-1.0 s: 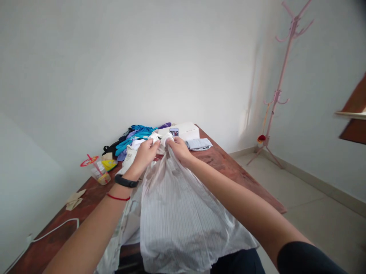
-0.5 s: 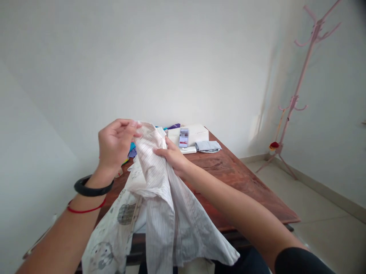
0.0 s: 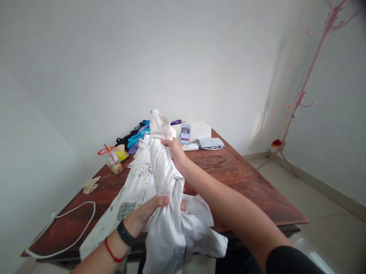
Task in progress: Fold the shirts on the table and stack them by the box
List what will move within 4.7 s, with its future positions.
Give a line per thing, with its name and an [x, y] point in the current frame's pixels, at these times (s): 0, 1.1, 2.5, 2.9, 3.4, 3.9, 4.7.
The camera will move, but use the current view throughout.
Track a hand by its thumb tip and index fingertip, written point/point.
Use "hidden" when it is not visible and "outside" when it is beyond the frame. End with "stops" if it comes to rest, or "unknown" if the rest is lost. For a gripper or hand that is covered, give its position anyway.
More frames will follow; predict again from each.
white striped shirt: [169, 209] [142, 218] [148, 188] [143, 182] stops
right hand: [162, 142]/[164, 136] [146, 181]/[144, 173] [171, 190]/[168, 189] [172, 185]/[170, 185] [175, 177]/[174, 179] [182, 182]/[172, 173] [186, 160]/[173, 161]

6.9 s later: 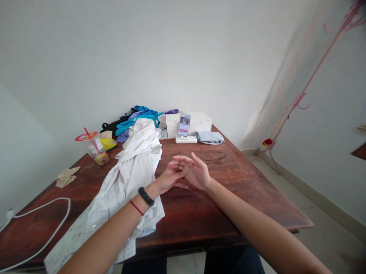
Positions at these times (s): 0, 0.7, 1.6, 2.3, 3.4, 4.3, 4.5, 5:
light blue shirt: [210, 137] [210, 137] [210, 137] [210, 137] [210, 137] [205, 137] [204, 137] [202, 157]
left hand: [188, 172]/[190, 167] [187, 175]/[188, 170] [187, 177]/[188, 171] [188, 176]/[188, 172] [189, 175]/[191, 169] [171, 160]/[171, 155] stops
right hand: [191, 153]/[175, 159] [186, 158]/[171, 167] [187, 156]/[170, 168] [187, 156]/[170, 169] [187, 156]/[171, 169] [208, 143]/[207, 137] [209, 141]/[208, 140] [210, 143]/[209, 146]

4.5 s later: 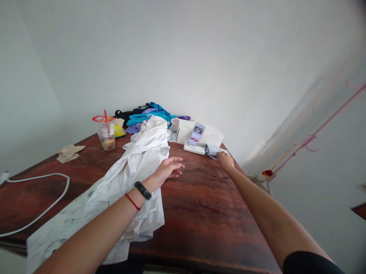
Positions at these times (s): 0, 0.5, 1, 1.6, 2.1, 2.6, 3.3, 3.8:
light blue shirt: [214, 151] [212, 170] [190, 196] [193, 196] [200, 198] [196, 188] [201, 189] [196, 188]
left hand: [182, 165]/[183, 161] [183, 167]/[184, 163] [187, 173]/[188, 171] [190, 179]/[190, 165] [192, 176]/[196, 178] [186, 172]/[196, 170] [201, 187]/[201, 172] [193, 195]/[195, 181]
right hand: [219, 157]/[217, 155] [223, 160]/[221, 162] [211, 167]/[210, 165] [214, 171]/[224, 183] [206, 181]/[213, 192] [206, 173]/[210, 159] [196, 192]/[196, 168] [206, 185]/[212, 190]

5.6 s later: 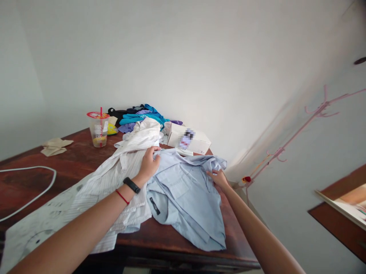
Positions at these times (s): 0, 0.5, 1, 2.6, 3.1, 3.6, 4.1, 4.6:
light blue shirt: [188, 194] [193, 194] [199, 204] [205, 225] [219, 241] [212, 226] [197, 223] [224, 226]
left hand: [158, 156]/[162, 149] [174, 199]/[179, 177] [172, 169]/[177, 171] unknown
right hand: [208, 172]/[210, 175] [226, 162]/[226, 165] [250, 188]/[252, 189] [176, 208]/[174, 203] [217, 148]/[217, 152] [218, 164]/[226, 153] [180, 177]/[176, 174] [224, 139]/[219, 138]

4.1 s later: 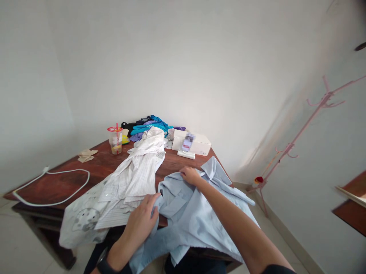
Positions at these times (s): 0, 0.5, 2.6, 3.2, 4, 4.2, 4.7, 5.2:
light blue shirt: [197, 213] [210, 205] [181, 204] stops
left hand: [154, 207]/[160, 195] [168, 211]/[173, 203] [160, 162]/[163, 158] [162, 162]/[164, 161] stops
right hand: [181, 174]/[179, 172] [211, 138]/[209, 138] unknown

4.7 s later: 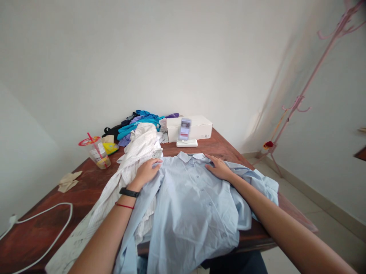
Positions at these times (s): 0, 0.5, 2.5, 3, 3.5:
light blue shirt: [193, 204] [193, 204] [185, 211] [184, 214] [183, 216]
left hand: [159, 164]/[162, 163] [159, 165]/[162, 163] [154, 156]/[162, 160] [157, 158]/[163, 161] [157, 159]/[163, 162]
right hand: [206, 165]/[204, 154] [206, 165]/[204, 154] [179, 157]/[178, 151] [215, 201]/[209, 183] [204, 182]/[218, 194]

